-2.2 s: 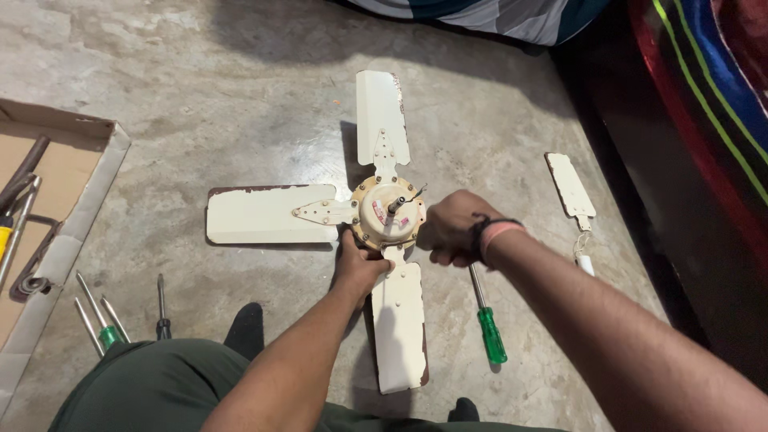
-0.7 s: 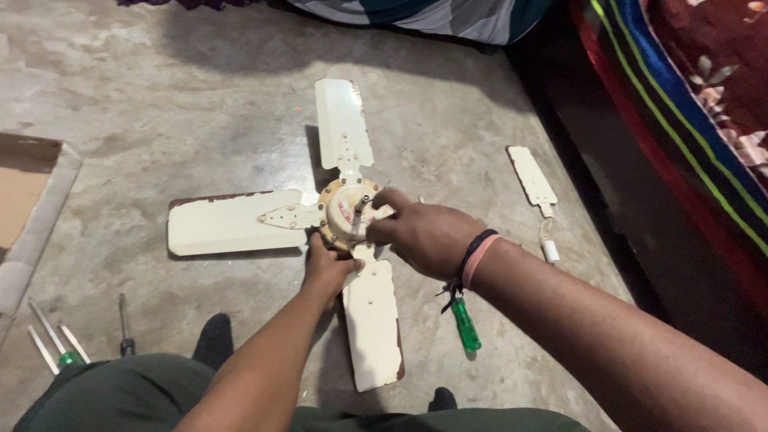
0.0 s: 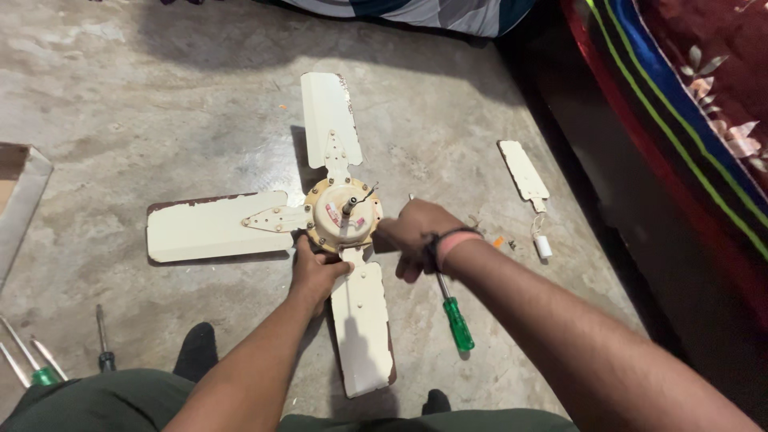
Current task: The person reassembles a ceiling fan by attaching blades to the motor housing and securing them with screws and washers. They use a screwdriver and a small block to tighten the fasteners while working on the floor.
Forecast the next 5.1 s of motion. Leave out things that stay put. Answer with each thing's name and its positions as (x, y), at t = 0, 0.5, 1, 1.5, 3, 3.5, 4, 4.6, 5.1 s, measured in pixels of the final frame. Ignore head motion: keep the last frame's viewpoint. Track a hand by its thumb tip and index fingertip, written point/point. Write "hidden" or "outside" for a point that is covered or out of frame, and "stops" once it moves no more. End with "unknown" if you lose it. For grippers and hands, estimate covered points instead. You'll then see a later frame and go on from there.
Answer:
screwdriver with dark block handle: (383, 238) (369, 239) (369, 239) (370, 236) (379, 246) (372, 242) (366, 241) (352, 243) (362, 243)
right hand: (382, 229)/(387, 254) (387, 245)/(366, 239) (368, 232)/(383, 254) (392, 249)/(367, 225) (414, 269)/(389, 253) (372, 232)/(381, 245) (379, 242)/(364, 238) (356, 231)/(364, 227) (374, 245)/(363, 228)

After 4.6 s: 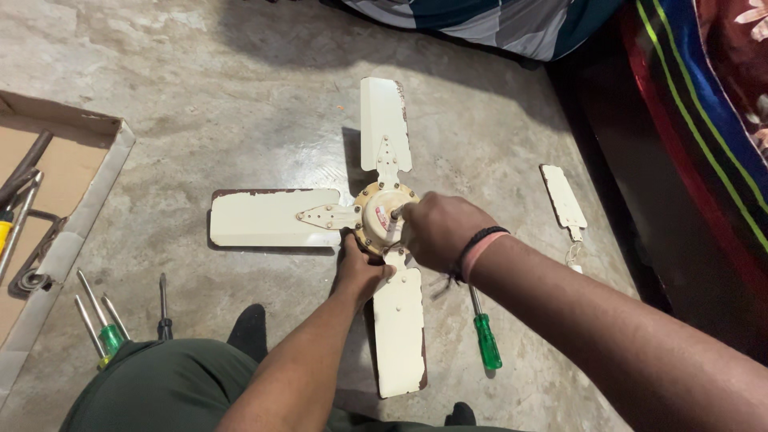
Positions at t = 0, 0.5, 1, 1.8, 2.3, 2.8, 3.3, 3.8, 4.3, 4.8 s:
screwdriver with dark block handle: (406, 241) (415, 243) (422, 249) (431, 246) (426, 254) (427, 248) (418, 249) (418, 245) (429, 229) (418, 240)
right hand: (412, 230)/(418, 228) (427, 246)/(416, 229) (429, 252)/(432, 254) (443, 258)/(433, 249) (435, 267)/(440, 264) (419, 232)/(423, 244) (436, 259)/(419, 244) (432, 253)/(432, 249) (420, 220)/(423, 229) (442, 253)/(415, 239)

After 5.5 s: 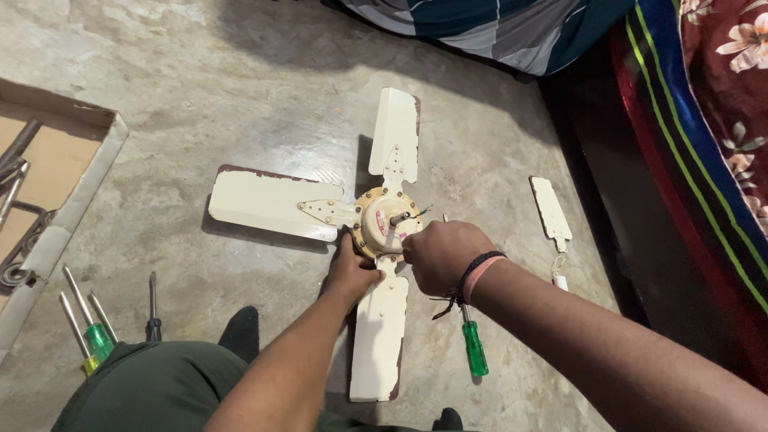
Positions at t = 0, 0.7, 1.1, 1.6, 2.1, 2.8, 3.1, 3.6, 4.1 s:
cream ceiling fan with three blades: (388, 223) (383, 221) (384, 221) (381, 220) (389, 220) (387, 210) (392, 211) (402, 215) (401, 215)
screwdriver with dark block handle: (408, 253) (431, 250) (414, 252) (417, 264) (449, 279) (468, 318) (467, 320) (464, 314) (457, 311)
left hand: (383, 275)/(351, 232) (383, 273)/(343, 233) (384, 273)/(347, 235) (383, 272)/(342, 233) (390, 268)/(356, 231) (368, 264)/(360, 255) (372, 260)/(354, 247) (370, 299)/(360, 227) (354, 256)/(370, 226)
right hand: (429, 264)/(420, 264) (435, 253)/(433, 244) (422, 248)/(424, 243) (416, 268)/(436, 266) (453, 259)/(452, 285) (461, 316)/(447, 321) (457, 321)/(444, 320) (450, 313)/(437, 311) (447, 310)/(435, 304)

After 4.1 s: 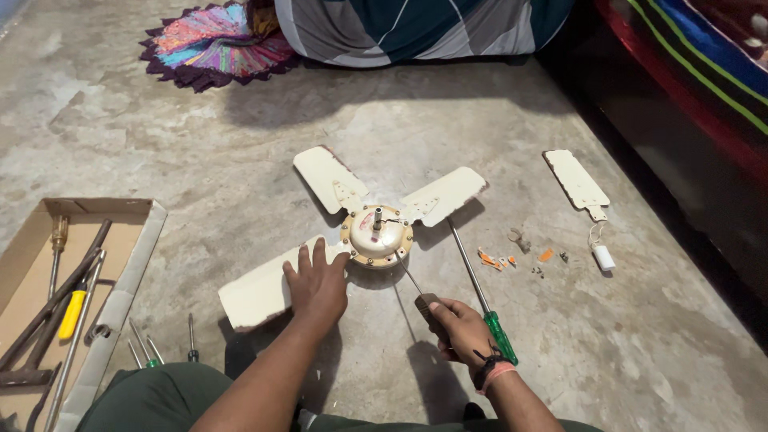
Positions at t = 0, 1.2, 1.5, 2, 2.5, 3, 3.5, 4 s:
screwdriver with dark block handle: (424, 301) (442, 320) (438, 319) (446, 314) (446, 314) (446, 314) hidden hidden
left hand: (338, 283)/(345, 254) (372, 305)/(378, 261) (381, 316)/(383, 269) (431, 361)/(439, 302) (541, 362)/(547, 301) (654, 296)/(660, 252) (639, 245)/(641, 223) (629, 246)/(609, 218)
right hand: (434, 305)/(431, 304) (447, 349)/(466, 320) (448, 341)/(467, 314) (475, 313)/(495, 293) (595, 305)/(615, 281) (681, 255)/(702, 239) (653, 235)/(680, 218) (637, 234)/(651, 223)

